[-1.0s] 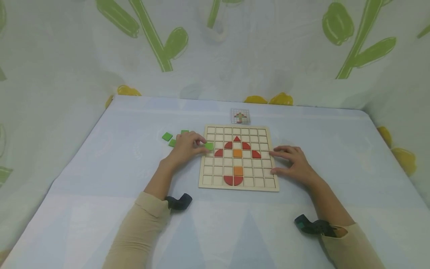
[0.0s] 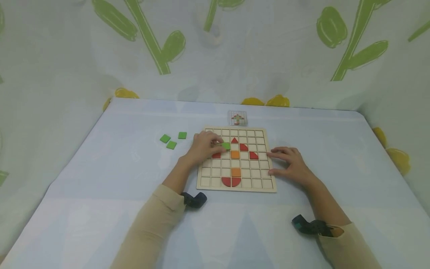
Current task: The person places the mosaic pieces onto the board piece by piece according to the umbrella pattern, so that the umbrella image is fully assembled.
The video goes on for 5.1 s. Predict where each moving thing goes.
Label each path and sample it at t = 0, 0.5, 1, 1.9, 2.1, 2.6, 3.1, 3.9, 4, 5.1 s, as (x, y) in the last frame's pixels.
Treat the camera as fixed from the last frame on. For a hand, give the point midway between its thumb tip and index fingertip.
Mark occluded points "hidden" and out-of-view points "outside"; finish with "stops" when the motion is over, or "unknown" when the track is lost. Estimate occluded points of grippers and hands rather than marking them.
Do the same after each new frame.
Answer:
green square mosaic tile: (226, 146) (235, 146) stops
green square mosaic tile: (182, 135) (182, 135) (182, 135) (182, 135) (182, 135) (184, 137) (189, 138) (206, 139) (210, 139) (243, 152)
left hand: (224, 146) (233, 146) (233, 146) (196, 137) (187, 135) (182, 137) (186, 139) (205, 139) (208, 139) (242, 153)

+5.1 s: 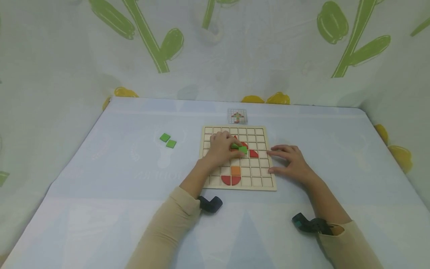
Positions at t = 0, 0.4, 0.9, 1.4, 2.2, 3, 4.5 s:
green square mosaic tile: (171, 143) (171, 143) (171, 143) (171, 143) (171, 143) (183, 146) (232, 156)
left hand: (242, 151) (244, 154) (235, 151) (212, 147) (175, 142) (182, 148) (231, 159)

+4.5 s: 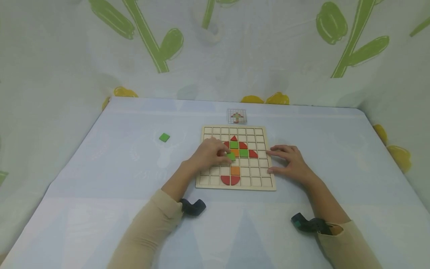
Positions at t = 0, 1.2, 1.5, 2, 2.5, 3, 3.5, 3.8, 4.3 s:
green square mosaic tile: (164, 137) (164, 137) (164, 137) (164, 137) (172, 139) (185, 139) (204, 141) (219, 146) (226, 152)
left hand: (230, 159) (206, 149) (190, 142) (169, 136) (169, 139) (183, 141) (204, 142) (219, 148) (225, 155)

